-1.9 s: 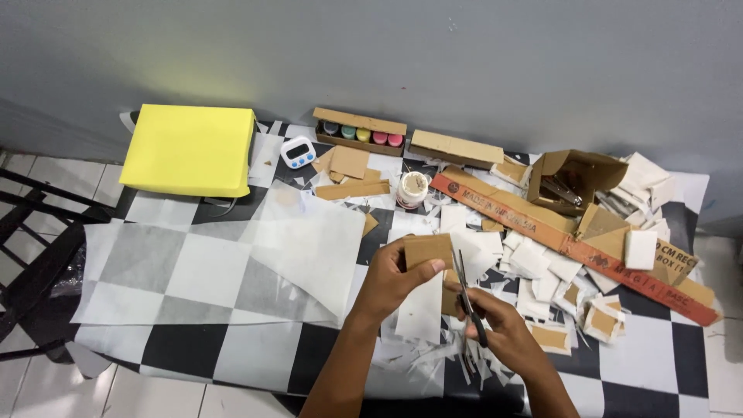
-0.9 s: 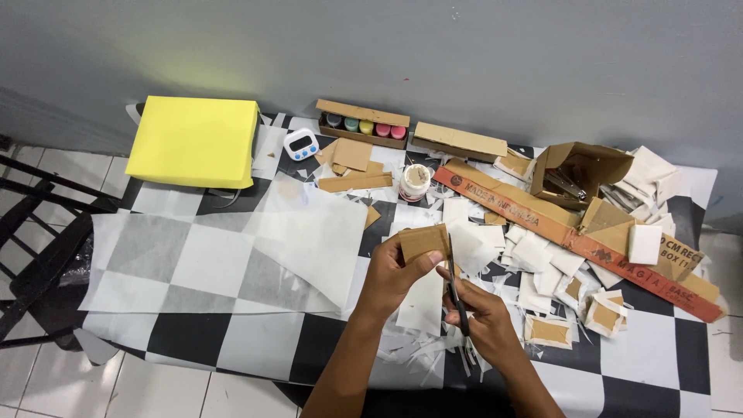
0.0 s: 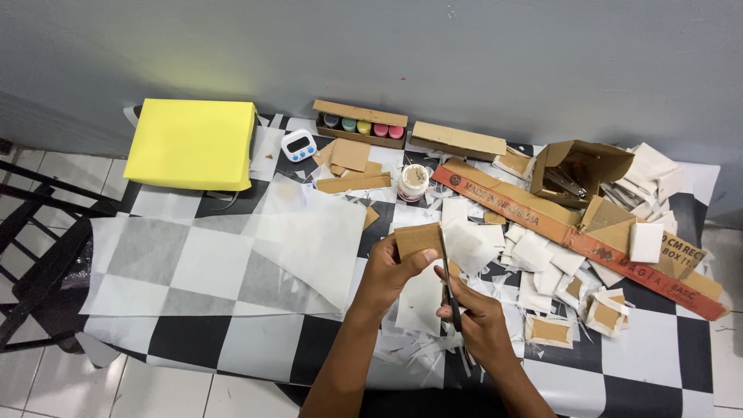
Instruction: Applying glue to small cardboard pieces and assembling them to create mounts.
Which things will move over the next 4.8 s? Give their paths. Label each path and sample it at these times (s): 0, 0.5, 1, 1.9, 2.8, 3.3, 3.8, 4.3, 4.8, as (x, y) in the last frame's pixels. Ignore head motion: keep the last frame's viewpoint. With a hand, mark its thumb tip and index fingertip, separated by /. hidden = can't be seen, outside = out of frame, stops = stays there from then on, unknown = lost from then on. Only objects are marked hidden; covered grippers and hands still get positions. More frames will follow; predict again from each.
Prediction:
small brown cardboard square: (418, 242) (420, 241) (428, 250) (435, 259) (455, 264) (457, 276) (461, 270) (427, 247) (430, 252)
black-handled scissors: (449, 286) (449, 284) (456, 295) (461, 286) (508, 268) (507, 270) (520, 272) (466, 298) (461, 297)
left hand: (432, 253)/(431, 238) (434, 252)/(431, 237) (440, 262)/(438, 246) (448, 272)/(445, 259) (465, 281)/(460, 269) (460, 276)/(455, 280) (473, 292)/(464, 263) (432, 257)/(430, 246) (435, 263)/(433, 251)
right hand: (435, 309)/(440, 268) (436, 307)/(440, 273) (449, 324)/(442, 277) (449, 304)/(449, 284) (464, 279)/(479, 266) (478, 289)/(479, 274) (474, 279)/(491, 268) (453, 329)/(444, 287) (442, 329)/(439, 287)

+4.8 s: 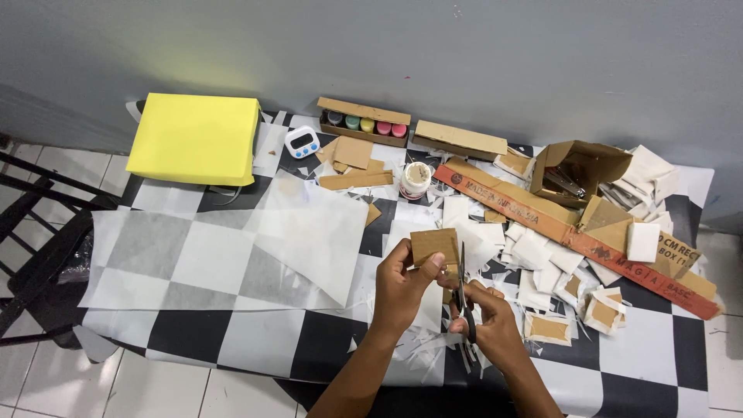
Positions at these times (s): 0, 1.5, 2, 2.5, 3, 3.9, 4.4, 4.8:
small brown cardboard square: (434, 247) (434, 247) (431, 246) (431, 251) (432, 252) (429, 259) (390, 235) (385, 230)
black-handled scissors: (463, 293) (459, 290) (456, 293) (456, 296) (454, 296) (490, 272) (500, 286) (516, 303)
left hand: (439, 257)/(437, 246) (439, 257)/(438, 245) (445, 245)/(445, 240) (447, 251)/(447, 248) (445, 253)/(447, 247) (441, 259)/(444, 257) (377, 238)/(398, 219) (393, 239)/(389, 225)
right hand: (445, 323)/(441, 282) (439, 319)/(443, 282) (434, 320)/(438, 285) (435, 323)/(438, 283) (435, 326)/(438, 289) (462, 293)/(467, 273) (472, 298)/(514, 251) (519, 335)/(520, 283)

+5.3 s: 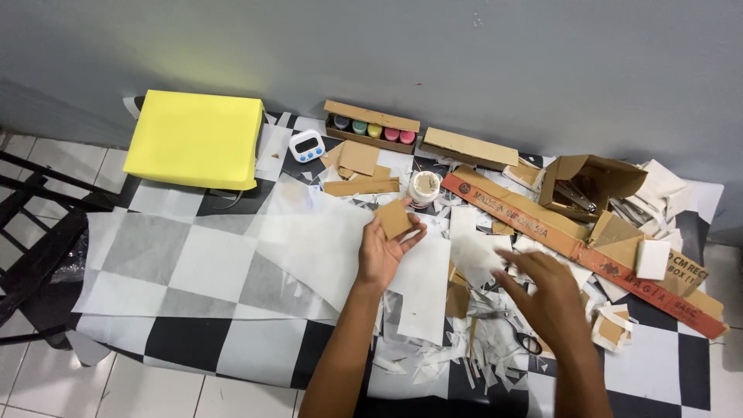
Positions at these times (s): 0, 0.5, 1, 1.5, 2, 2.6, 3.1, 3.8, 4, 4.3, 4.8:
small brown cardboard square: (394, 218) (403, 213) (406, 214) (406, 219) (412, 218) (414, 217) (415, 221) (425, 235) stops
thin glue applicator stick: (428, 182) (433, 180) (430, 180) (426, 180) (425, 184) (430, 180) (458, 173) (458, 233) stops
left hand: (379, 216)/(406, 199) (388, 210)/(413, 206) (388, 208)/(417, 203) (388, 209)/(418, 209) (398, 212)/(420, 207) (399, 212)/(423, 208) (397, 217)/(427, 210) (411, 238)/(435, 221) (413, 237)/(435, 221) (417, 239)/(438, 222) (419, 241)/(438, 222)
right hand: (495, 278)/(498, 250) (428, 182)/(432, 178) (431, 184)/(433, 178) (421, 181)/(424, 169) (423, 184)/(424, 179) (424, 182)/(426, 178) (478, 166)/(475, 164) (491, 242)/(486, 235) (488, 241)/(485, 233) (479, 245)/(476, 236) (484, 248)/(481, 239)

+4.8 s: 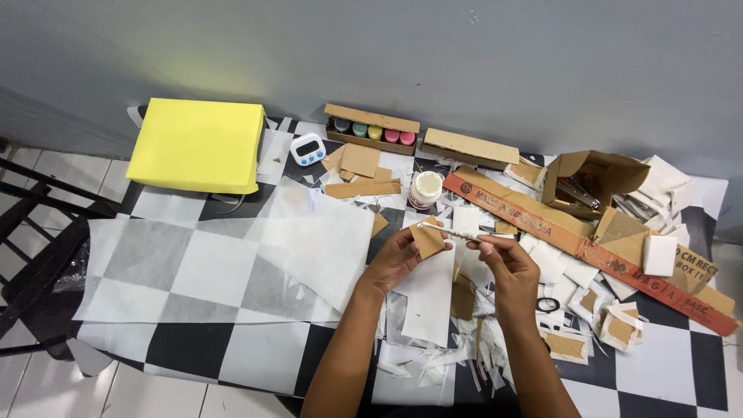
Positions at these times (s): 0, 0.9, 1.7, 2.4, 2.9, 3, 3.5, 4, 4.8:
right hand: (482, 246)/(479, 237) (485, 249)/(484, 240) (474, 258)/(478, 246) (478, 254)/(477, 244) (477, 258)/(476, 249) (469, 265)/(469, 255) stops

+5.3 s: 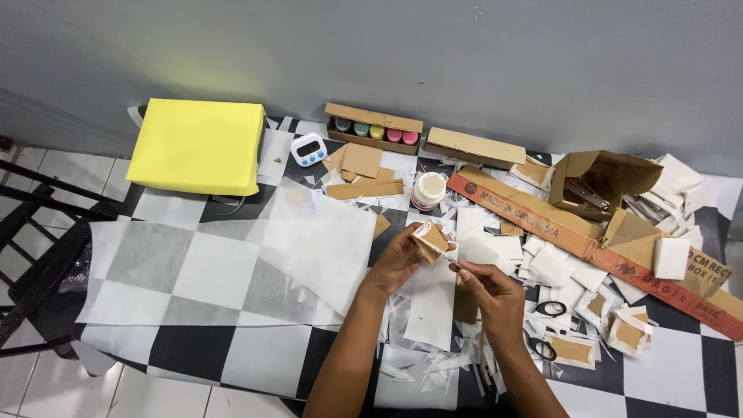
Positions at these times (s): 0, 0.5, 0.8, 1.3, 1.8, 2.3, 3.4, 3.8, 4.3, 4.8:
thin glue applicator stick: (442, 253) (451, 247) (444, 251) (446, 252) (444, 253) (459, 242) (446, 248) (461, 247) (464, 255) (467, 250)
right hand: (461, 274)/(459, 264) (469, 267)/(470, 256) (461, 272)/(462, 261) (464, 271)/(463, 261) (462, 271)/(460, 261) (474, 259)/(474, 248) (465, 266)/(462, 257) (483, 269)/(482, 260) (487, 277)/(485, 266) (492, 273)/(491, 264)

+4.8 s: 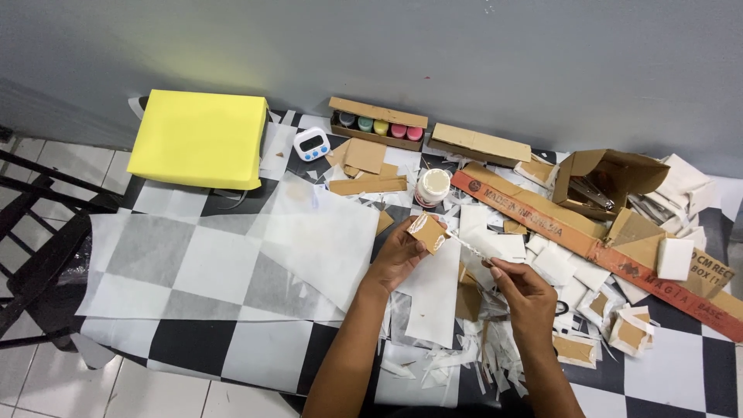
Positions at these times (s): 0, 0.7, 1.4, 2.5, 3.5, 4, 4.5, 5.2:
thin glue applicator stick: (470, 248) (466, 253) (456, 267) (455, 261) (456, 252) (454, 249) (455, 249) (449, 256)
right hand: (495, 272)/(494, 263) (488, 278)/(488, 265) (480, 290)/(479, 277) (477, 286)/(476, 270) (479, 277)/(479, 262) (471, 272)/(475, 259) (470, 272)/(473, 257) (474, 279)/(472, 267)

